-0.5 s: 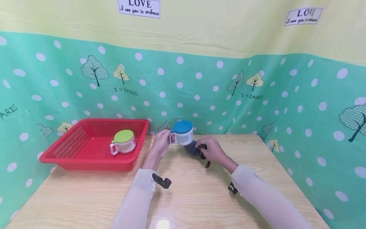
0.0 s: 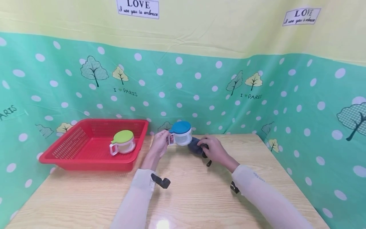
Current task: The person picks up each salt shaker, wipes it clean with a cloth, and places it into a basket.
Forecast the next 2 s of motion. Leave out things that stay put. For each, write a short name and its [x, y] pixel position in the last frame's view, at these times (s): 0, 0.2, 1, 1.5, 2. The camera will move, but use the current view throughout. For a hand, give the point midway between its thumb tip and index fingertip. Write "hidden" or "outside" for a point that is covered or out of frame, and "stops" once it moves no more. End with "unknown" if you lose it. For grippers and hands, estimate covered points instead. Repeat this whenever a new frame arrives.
dark gray cloth: [196, 147] [196, 147] [191, 149] [185, 150] [194, 143]
right hand: [197, 148] [196, 149] [191, 150] [187, 151] [195, 145]

